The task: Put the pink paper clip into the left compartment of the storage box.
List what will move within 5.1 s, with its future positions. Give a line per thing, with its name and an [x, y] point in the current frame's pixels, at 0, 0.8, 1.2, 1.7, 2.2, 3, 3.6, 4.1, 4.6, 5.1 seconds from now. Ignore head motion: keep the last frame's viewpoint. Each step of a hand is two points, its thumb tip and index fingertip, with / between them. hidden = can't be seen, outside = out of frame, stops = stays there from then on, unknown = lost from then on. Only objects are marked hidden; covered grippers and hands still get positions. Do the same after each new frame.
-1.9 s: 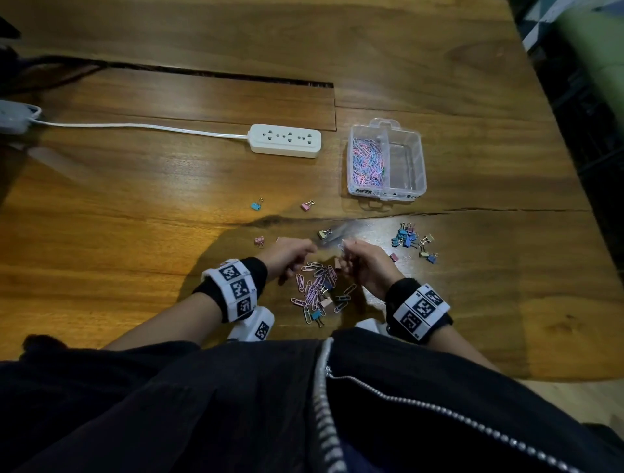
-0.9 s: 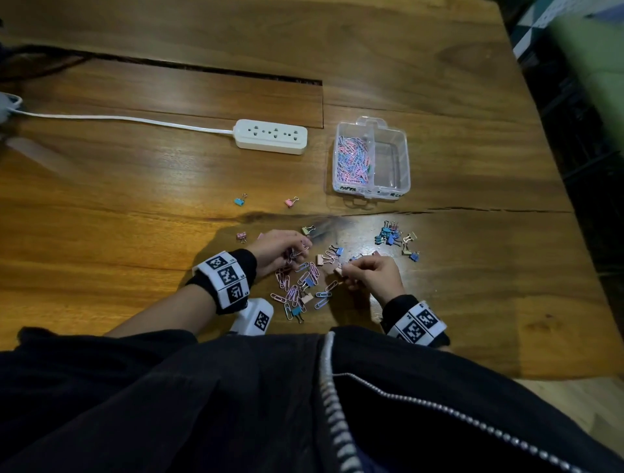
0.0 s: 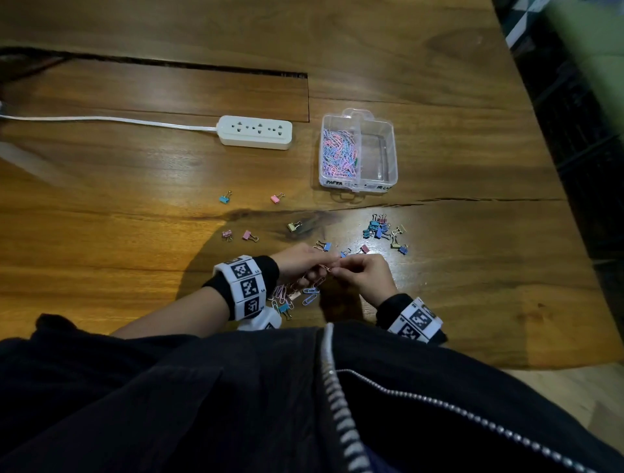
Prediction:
small bunch of pink paper clips: [288, 253] [287, 247] [284, 249] [281, 251] [278, 253] hidden hidden [340, 153] hidden hidden
small bunch of pink and blue paper clips: hidden hidden hidden hidden hidden [366, 249] [373, 271] [366, 175] hidden hidden
left hand: [339, 257]/[333, 273] [309, 260]/[300, 257] [309, 272]/[308, 264] [300, 256]/[289, 263] [290, 238]/[299, 244] [324, 252]/[318, 249] [334, 259]/[323, 264] [346, 145]/[348, 150] [327, 177]/[330, 175] [276, 283]/[300, 263]
right hand: [330, 272]/[326, 267] [311, 298]/[316, 283] [322, 287]/[321, 278] [327, 279]/[316, 284] [308, 300]/[304, 283] [366, 245]/[368, 253] [359, 248]/[364, 259] [363, 149]/[353, 153] [341, 186]/[338, 186] [334, 256]/[332, 249]

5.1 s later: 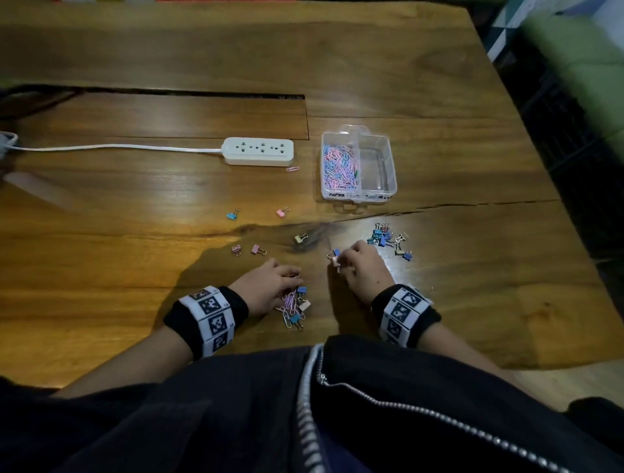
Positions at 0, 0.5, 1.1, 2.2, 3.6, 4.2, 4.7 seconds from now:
bunch of pastel paper clips: [291, 306] [290, 294] [290, 291] [288, 293] [276, 289] hidden hidden
left hand: [287, 295]/[308, 274] [280, 272]/[287, 272] [294, 318]/[280, 280] [296, 302]/[284, 287] [284, 270]/[286, 273] [303, 282]/[298, 278] [296, 267]/[293, 272]
right hand: [341, 266]/[339, 258] [313, 290]/[313, 277] [328, 292]/[321, 275] [310, 267]/[314, 267] [319, 288]/[319, 287] [299, 286]/[310, 283] [300, 285]/[299, 280]

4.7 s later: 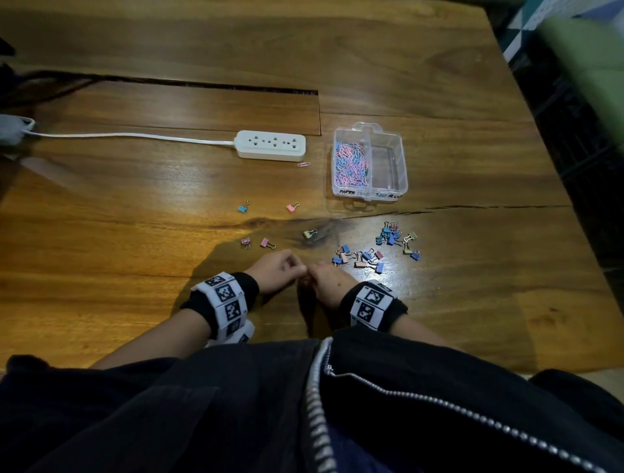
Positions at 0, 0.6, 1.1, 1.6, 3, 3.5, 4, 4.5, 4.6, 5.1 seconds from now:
bunch of pastel paper clips: hidden [303, 267] [314, 220] [353, 161] hidden hidden hidden hidden hidden hidden
few pink paper clips: hidden [338, 253] [379, 221] hidden hidden hidden hidden hidden hidden hidden
teal binder clip: [242, 209] [242, 209] [242, 209] [242, 209] [242, 209] [242, 209] [242, 209] [306, 256] hidden hidden
bunch of colorful binder clips: [390, 235] [390, 235] [390, 235] [390, 235] [390, 235] [390, 235] [390, 235] [373, 260] [372, 260] [355, 262]
left hand: [305, 262]/[302, 267] [314, 271]/[294, 267] [324, 210]/[326, 207] [338, 153]/[340, 154] [323, 167]/[329, 161] [256, 234]/[258, 209] [278, 225]/[278, 195] [308, 284]/[307, 240] [307, 280]/[313, 249] [337, 262]/[345, 252]
right hand: [307, 280]/[307, 275] [336, 252]/[340, 258] [367, 211]/[364, 212] [387, 147]/[379, 154] [406, 236]/[402, 227] [406, 263]/[401, 244] [411, 253]/[407, 218] [386, 282]/[391, 245] [372, 287]/[383, 247] [369, 271]/[366, 259]

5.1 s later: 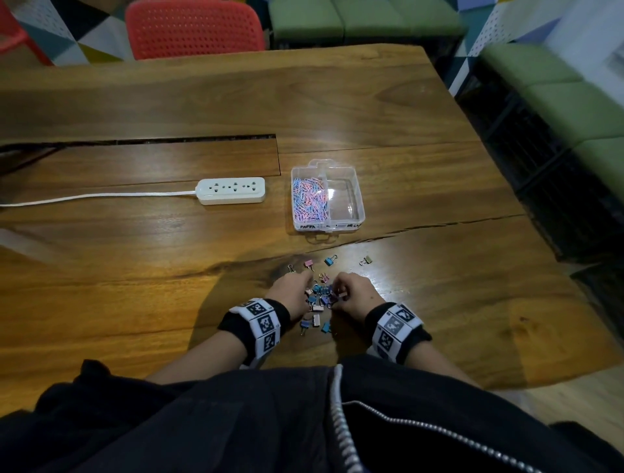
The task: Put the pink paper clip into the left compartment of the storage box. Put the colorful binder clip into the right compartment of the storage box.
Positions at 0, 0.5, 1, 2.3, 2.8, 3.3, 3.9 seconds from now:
bunch of colorful binder clips: [322, 295] [324, 292] [324, 292] [324, 292] [324, 292] [334, 294] [336, 294]
left hand: [302, 297]/[310, 286] [328, 266]/[328, 262] [328, 223]/[332, 217] [348, 229]/[349, 222] [335, 273]/[344, 257] [321, 290]/[325, 285] [314, 291]/[314, 288]
right hand: [334, 303]/[330, 291] [339, 300]/[339, 294] [361, 245]/[360, 244] [370, 263]/[372, 246] [348, 288]/[349, 264] [346, 289]/[343, 286] [335, 296]/[330, 281]

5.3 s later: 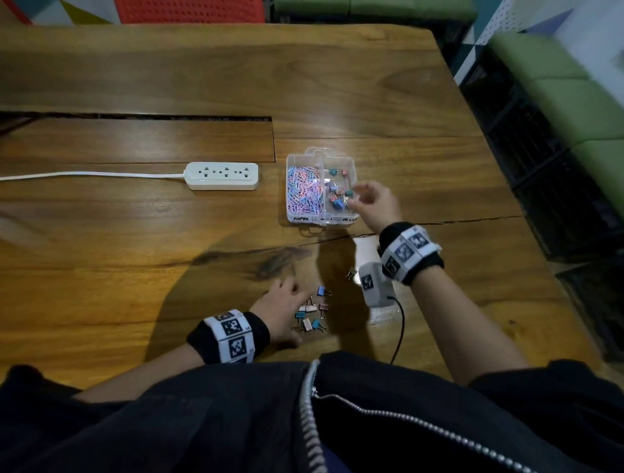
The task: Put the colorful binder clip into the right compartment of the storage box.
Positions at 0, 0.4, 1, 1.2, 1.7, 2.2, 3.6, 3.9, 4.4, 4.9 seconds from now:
pale pink binder clip: hidden hidden hidden hidden hidden [263, 342] [263, 342] [269, 340] [278, 337] [269, 332]
left hand: [300, 339]/[312, 287] [299, 312]/[307, 299] [280, 333]/[297, 304] [284, 318]/[297, 304] [293, 312]/[299, 302] [286, 320]/[288, 312] [332, 246]/[343, 234] [269, 352]/[315, 323] [284, 328]/[292, 326] [276, 313]/[281, 311]
right hand: [350, 202]/[350, 189] [317, 329]/[314, 284] [320, 320]/[316, 303] [320, 315]/[319, 301] [333, 309]/[333, 300] [351, 212]/[356, 207] [338, 300]/[331, 298] [334, 305]/[331, 306] [338, 301]/[334, 299] [345, 245]/[344, 241]

